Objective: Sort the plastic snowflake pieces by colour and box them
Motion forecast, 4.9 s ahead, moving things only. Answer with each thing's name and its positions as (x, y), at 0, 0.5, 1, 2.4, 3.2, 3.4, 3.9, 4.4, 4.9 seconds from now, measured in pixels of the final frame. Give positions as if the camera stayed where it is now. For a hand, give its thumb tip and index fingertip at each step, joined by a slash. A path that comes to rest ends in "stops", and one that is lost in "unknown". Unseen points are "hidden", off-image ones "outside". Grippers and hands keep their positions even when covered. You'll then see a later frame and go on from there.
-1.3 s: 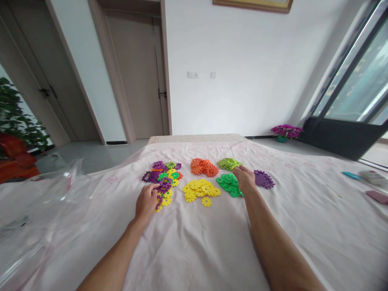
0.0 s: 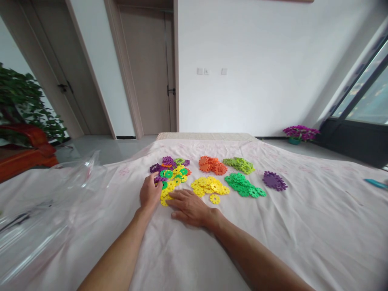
left hand: (160, 181)/(159, 172) (158, 186)/(159, 176) (165, 173)/(171, 169) (157, 187)/(159, 180) (156, 168)/(159, 165) (157, 181)/(158, 181) (159, 178)/(162, 173) (150, 178)/(149, 172) (151, 177)/(148, 173)
right hand: (172, 216)/(166, 204) (177, 203)/(175, 206) (177, 202)/(177, 205) (180, 200)/(179, 204) (180, 199)/(179, 204) (180, 199)/(179, 204) (180, 199)/(178, 203) (180, 200)/(178, 203) (181, 197)/(182, 197)

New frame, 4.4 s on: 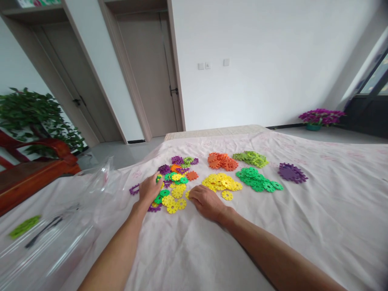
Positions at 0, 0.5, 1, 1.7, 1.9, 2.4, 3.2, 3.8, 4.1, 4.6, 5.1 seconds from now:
yellow snowflake piece: (188, 195) (188, 195) (188, 195) (189, 196) (190, 197) (219, 180) hidden hidden hidden hidden hidden
yellow snowflake piece: (181, 205) (181, 205) (181, 205) (181, 205) (181, 205) (181, 205) (181, 205) (183, 207) (187, 200) (224, 179) hidden
left hand: (162, 179)/(160, 173) (162, 178)/(159, 174) (163, 176)/(163, 172) (166, 181)/(167, 177) stops
right hand: (192, 198)/(190, 202) (192, 195)/(193, 196) (191, 199)/(191, 192) (191, 199)/(190, 195) (194, 197)/(193, 195) (218, 176)/(216, 175) (194, 197)/(194, 196) (184, 212)/(185, 203) (192, 199)/(190, 199) (223, 175)/(220, 175) (225, 176)/(223, 179)

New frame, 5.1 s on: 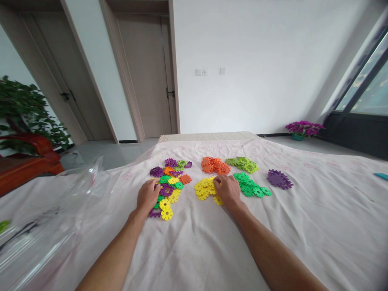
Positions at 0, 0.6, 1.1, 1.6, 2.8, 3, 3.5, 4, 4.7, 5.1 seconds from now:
yellow snowflake piece: (167, 214) (167, 214) (168, 216) (209, 182) hidden hidden hidden hidden hidden hidden
yellow snowflake piece: hidden hidden (174, 198) (174, 198) (175, 197) (173, 198) (188, 187) (211, 178) hidden hidden
yellow snowflake piece: (165, 205) (165, 205) (165, 205) (165, 205) (165, 205) (165, 205) (165, 205) (165, 205) (165, 209) (188, 185)
right hand: (217, 181)/(216, 183) (174, 216)/(169, 206) (169, 222)/(170, 219) (210, 178)/(207, 178) (176, 201)/(178, 198) (174, 200)/(175, 195) (190, 183)/(189, 185) (210, 177)/(209, 178) (169, 211)/(168, 204) (190, 185)/(190, 184)

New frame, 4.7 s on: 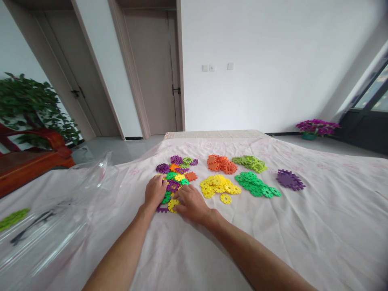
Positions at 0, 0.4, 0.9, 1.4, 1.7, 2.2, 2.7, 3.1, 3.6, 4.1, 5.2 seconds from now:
yellow snowflake piece: (173, 205) (195, 183) (220, 178) hidden hidden hidden hidden hidden hidden hidden hidden
orange gear piece: (191, 176) (191, 176) (191, 176) (191, 176) (190, 177) (191, 181) (207, 167) (222, 162) hidden hidden hidden
green snowflake piece: (185, 183) (185, 183) (185, 183) (185, 183) (185, 183) (185, 183) (185, 183) (185, 183) (185, 183) (187, 184) (252, 170)
right hand: (175, 207)/(175, 200) (197, 183)/(197, 182) (222, 177)/(220, 174) (199, 182)/(197, 176) (191, 186)/(190, 176) (194, 182)/(193, 175) (212, 165)/(209, 165) (228, 161)/(228, 162) (197, 178)/(195, 177) (187, 186)/(187, 186) (252, 172)/(250, 168)

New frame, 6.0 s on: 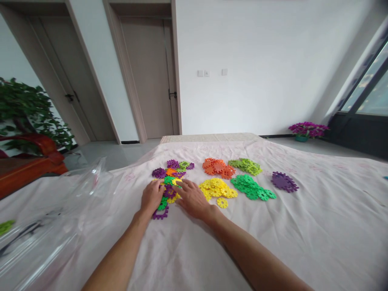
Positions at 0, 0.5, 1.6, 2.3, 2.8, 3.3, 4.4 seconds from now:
purple square piece: (170, 192) (175, 188) (288, 179) (283, 181) stops
yellow snowflake piece: hidden (178, 194) (178, 194) (178, 194) (176, 193) (185, 188) (200, 188)
right hand: (177, 201)/(172, 188) (183, 188)/(184, 191) (280, 174)/(283, 175) (193, 189)/(191, 187) (180, 195)/(180, 195) (190, 187)/(189, 190) (205, 184)/(202, 188)

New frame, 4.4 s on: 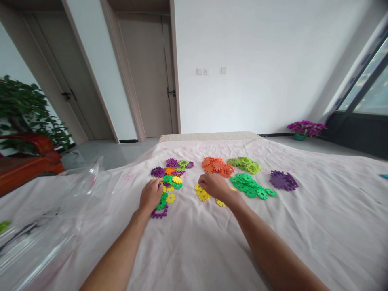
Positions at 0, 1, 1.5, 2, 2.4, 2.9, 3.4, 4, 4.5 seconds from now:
yellow snowflake piece: (170, 198) (182, 187) (217, 178) hidden hidden hidden hidden hidden hidden
purple square frame piece: (159, 212) (159, 212) (159, 212) (159, 212) (162, 215) (189, 183) (252, 161) (288, 178) (288, 178)
left hand: (161, 185)/(164, 180) (161, 185)/(163, 180) (161, 185)/(164, 180) (160, 185)/(163, 181) (160, 185)/(163, 181) (161, 185)/(164, 181) (161, 185)/(163, 181) (164, 186)/(165, 181) (163, 178)/(164, 172)
right hand: (204, 183)/(202, 187) (187, 185)/(188, 190) (217, 172)/(220, 177) (169, 218)/(166, 213) (166, 223)/(168, 217) (191, 186)/(191, 186) (250, 165)/(250, 164) (271, 172)/(268, 166) (210, 174)/(202, 173)

